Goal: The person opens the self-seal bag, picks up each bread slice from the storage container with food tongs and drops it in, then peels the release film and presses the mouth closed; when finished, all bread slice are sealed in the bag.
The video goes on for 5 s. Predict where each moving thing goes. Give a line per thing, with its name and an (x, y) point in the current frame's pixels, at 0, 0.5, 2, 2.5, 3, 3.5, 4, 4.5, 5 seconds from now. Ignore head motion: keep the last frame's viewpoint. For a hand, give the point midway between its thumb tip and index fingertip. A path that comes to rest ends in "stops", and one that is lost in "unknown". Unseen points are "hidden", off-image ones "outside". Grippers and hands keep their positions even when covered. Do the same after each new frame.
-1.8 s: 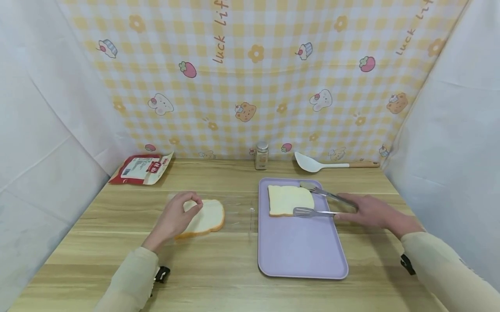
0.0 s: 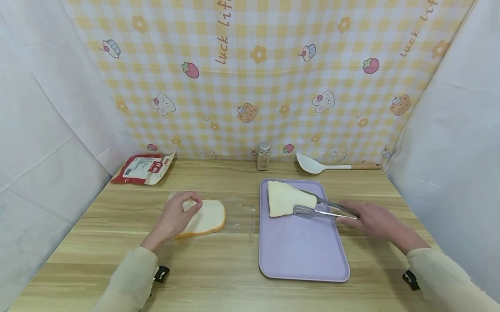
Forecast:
metal food tongs: (326, 209) (327, 210) (307, 218) (304, 213) (305, 213) (305, 214) (300, 216) (303, 218) (305, 217)
white bread slice: (290, 199) (289, 199) (263, 222) (262, 216) (262, 215) (263, 215) (258, 217) stops
right hand: (337, 214) (337, 215) (318, 221) (315, 215) (316, 214) (316, 216) (311, 219) (315, 221) (318, 220)

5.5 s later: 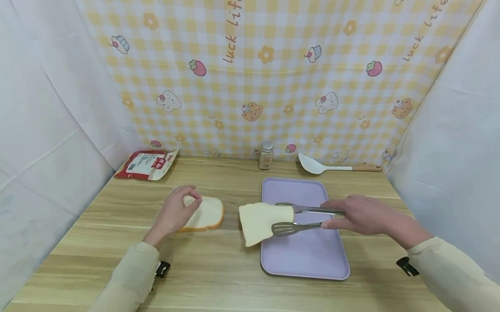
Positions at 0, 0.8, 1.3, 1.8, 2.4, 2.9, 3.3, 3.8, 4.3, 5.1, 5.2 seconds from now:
metal food tongs: (307, 218) (298, 215) (298, 219) (296, 219) (283, 221) (276, 221) (274, 221) (274, 221) (272, 220) (268, 222) (267, 221)
white bread slice: (263, 221) (256, 216) (255, 219) (253, 216) (241, 219) (235, 216) (233, 216) (232, 215) (230, 215) (226, 214) (226, 212)
clear self-seal bag: (213, 213) (212, 212) (212, 213) (210, 212) (207, 213) (204, 213) stops
left hand: (196, 201) (197, 202) (195, 199) (192, 197) (194, 197) (192, 195) (196, 197) (205, 195) (205, 191) stops
right hand: (320, 221) (309, 218) (309, 222) (308, 222) (294, 226) (287, 225) (286, 226) (285, 226) (283, 225) (279, 229) (279, 228)

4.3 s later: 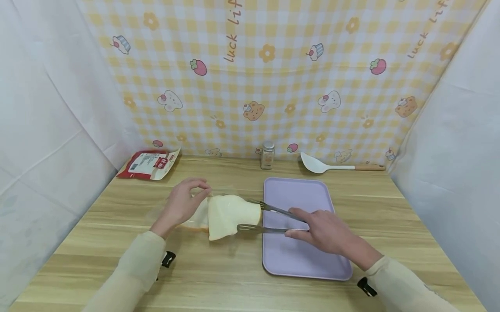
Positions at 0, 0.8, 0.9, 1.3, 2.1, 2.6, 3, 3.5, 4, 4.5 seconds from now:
metal food tongs: (273, 220) (269, 222) (269, 221) (269, 221) (266, 226) (267, 226) (265, 225) (261, 223) (258, 224) (257, 225)
white bread slice: (231, 215) (228, 214) (228, 212) (227, 212) (227, 213) (228, 212) (226, 209) (221, 208) stops
right hand: (285, 226) (280, 229) (280, 228) (280, 229) (277, 238) (278, 240) (276, 237) (271, 235) (268, 236) (267, 234)

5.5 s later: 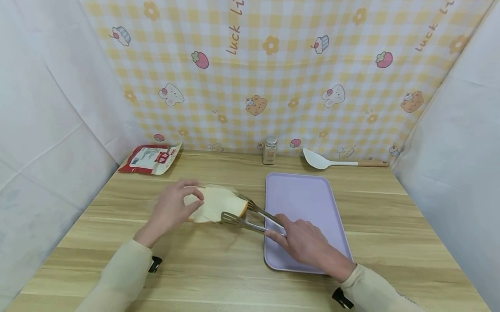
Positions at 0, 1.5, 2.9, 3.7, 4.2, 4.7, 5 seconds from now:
metal food tongs: (257, 219) (254, 218) (247, 217) (239, 215) stops
white bread slice: (218, 204) (216, 203) (210, 206) (205, 204) (206, 207) (202, 208) (201, 208)
left hand: (197, 204) (202, 201) (203, 195) (203, 192) stops
right hand: (268, 230) (264, 227) (258, 227) (250, 225) (250, 222) stops

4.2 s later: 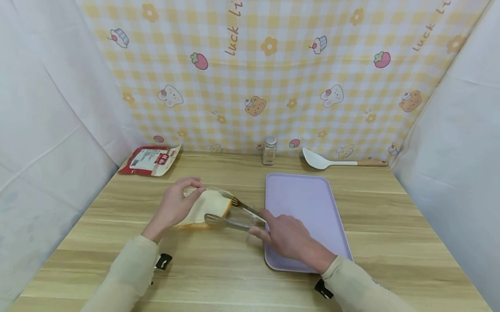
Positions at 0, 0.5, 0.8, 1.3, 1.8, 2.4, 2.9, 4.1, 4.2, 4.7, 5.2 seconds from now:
metal food tongs: (241, 216) (237, 216) (237, 216) (237, 216) (233, 216) (240, 219) (246, 220) (241, 219) (241, 219) (259, 217) (299, 208)
white bread slice: (205, 207) (201, 209) (201, 209) (199, 210) (197, 208) (204, 217) (208, 220) (203, 217) stops
clear self-seal bag: (212, 211) (212, 213) (211, 213) (210, 214) (211, 215) (212, 218) (217, 221) (212, 218) stops
left hand: (199, 190) (201, 191) (199, 191) (199, 192) (201, 195) (199, 196) (207, 202) (205, 210) stops
right hand: (250, 223) (248, 223) (247, 223) (248, 225) (247, 223) (253, 227) (259, 225) (255, 227) (256, 227) (270, 224) (309, 216)

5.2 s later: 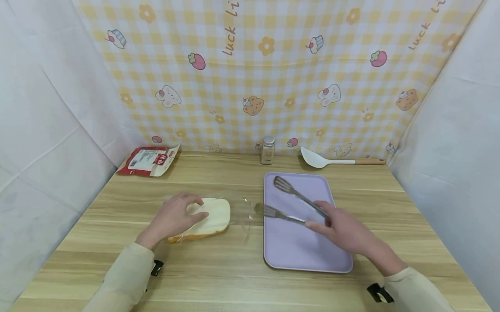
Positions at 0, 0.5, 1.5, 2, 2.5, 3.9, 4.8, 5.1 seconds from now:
metal food tongs: (297, 206) (364, 203) (380, 216) (378, 222) (380, 225) stops
white bread slice: (202, 218) (202, 218) (202, 218) (202, 218) (208, 215) (216, 192) (223, 189) (223, 191)
clear self-seal bag: (211, 218) (212, 219) (212, 219) (213, 219) (217, 215) (224, 190) (228, 185) (223, 181)
left hand: (203, 211) (196, 196) (219, 195) (223, 199) (225, 193) (205, 155) (190, 160) (177, 161)
right hand: (308, 214) (375, 212) (389, 230) (384, 233) unknown

